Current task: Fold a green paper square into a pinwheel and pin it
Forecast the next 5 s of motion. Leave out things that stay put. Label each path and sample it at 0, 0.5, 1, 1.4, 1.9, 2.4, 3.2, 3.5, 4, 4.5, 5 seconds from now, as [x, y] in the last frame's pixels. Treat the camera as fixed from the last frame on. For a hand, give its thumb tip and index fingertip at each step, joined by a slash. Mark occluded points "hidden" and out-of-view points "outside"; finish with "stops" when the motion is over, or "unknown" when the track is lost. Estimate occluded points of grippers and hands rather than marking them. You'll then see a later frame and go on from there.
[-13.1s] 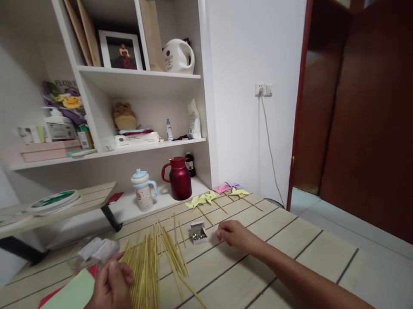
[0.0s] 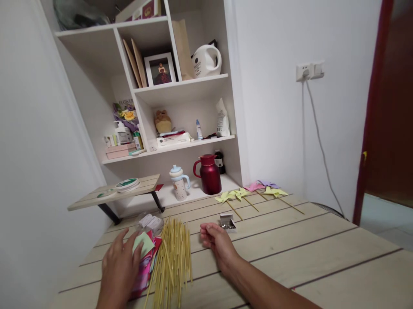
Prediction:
green paper square: [145, 244] [144, 245] [141, 244] [142, 239] [142, 239] [145, 245] [143, 246] [142, 246] [141, 241] [173, 231] [208, 219]
left hand: [137, 244]/[137, 235] [142, 253]/[138, 246] [144, 249]/[137, 245] [139, 246]/[139, 242] [137, 245]/[138, 240] [142, 250]/[138, 242] [142, 259]/[137, 252] [137, 262]/[135, 255] [131, 248]/[134, 248] unknown
right hand: [204, 228]/[202, 229] [202, 230]/[201, 232] [199, 233]/[198, 236] [198, 234]/[197, 238] [197, 237]/[196, 240] [196, 237]/[196, 240] [196, 238]/[196, 241] [196, 238]/[196, 241] [196, 239]/[195, 241] [201, 226]/[199, 221] [219, 230]/[214, 210]

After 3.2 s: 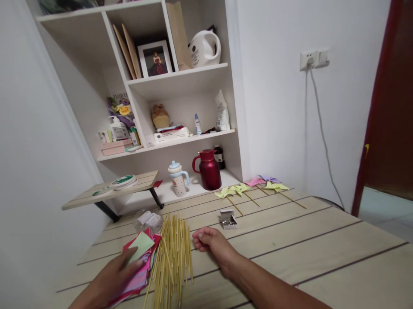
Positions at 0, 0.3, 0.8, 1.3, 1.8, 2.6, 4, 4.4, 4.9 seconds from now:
green paper square: [140, 245] [139, 245] [137, 241] [171, 229] [208, 217] [217, 225] [210, 238] [203, 235] [204, 236]
left hand: [140, 258]/[135, 251] [135, 261]/[134, 253] [128, 248]/[132, 246] unknown
right hand: [195, 235]/[195, 239] [195, 236]/[195, 239] [195, 236]/[195, 239] [200, 224]/[198, 218] [219, 228]/[214, 207] [220, 230]/[223, 230] [222, 236]/[215, 228] [221, 233]/[216, 226] [222, 232]/[217, 223]

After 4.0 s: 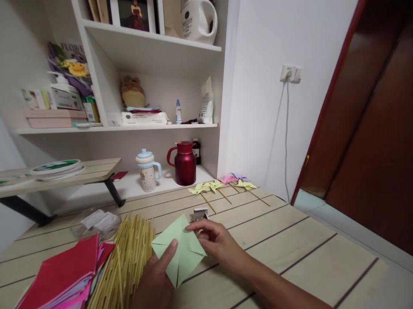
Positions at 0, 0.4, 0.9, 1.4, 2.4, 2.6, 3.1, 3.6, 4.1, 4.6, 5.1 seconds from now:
green paper square: [179, 250] [172, 246] [173, 247] [173, 245] [171, 242] [171, 243] [178, 236] [181, 233] [180, 234] [176, 240] [179, 241]
right hand: [194, 243]/[186, 233] [194, 239]/[187, 230] [194, 237]/[189, 227] [194, 257]/[182, 244] [190, 258]/[178, 257] [189, 256]/[179, 257] [190, 247]/[190, 251] [192, 241]/[195, 246] [191, 247]/[191, 251] [191, 249]/[193, 253] [194, 245]/[198, 252]

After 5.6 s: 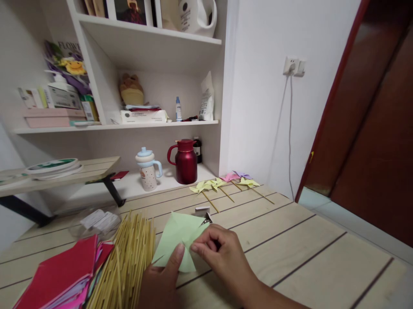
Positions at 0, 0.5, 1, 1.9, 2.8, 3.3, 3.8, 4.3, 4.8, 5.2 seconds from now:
green paper square: [179, 242] [178, 244] [181, 244] [190, 248] [196, 232] [189, 235] [188, 237] [185, 239] [189, 240] [168, 235]
left hand: [185, 253]/[186, 266] [182, 244]/[184, 259] [188, 244]/[184, 258] [196, 253]/[189, 267] [181, 243]/[164, 225] [192, 245]/[190, 252] [197, 257]/[192, 251] [185, 246]/[188, 252] [188, 245]/[188, 254] [175, 240]/[180, 245]
right hand: [196, 246]/[200, 254] [197, 241]/[198, 237] [202, 236]/[200, 217] [195, 254]/[194, 226] [200, 237]/[202, 234] [194, 242]/[198, 232] [194, 244]/[197, 234] [197, 235]/[193, 228] [199, 232]/[194, 227] [205, 227]/[204, 219]

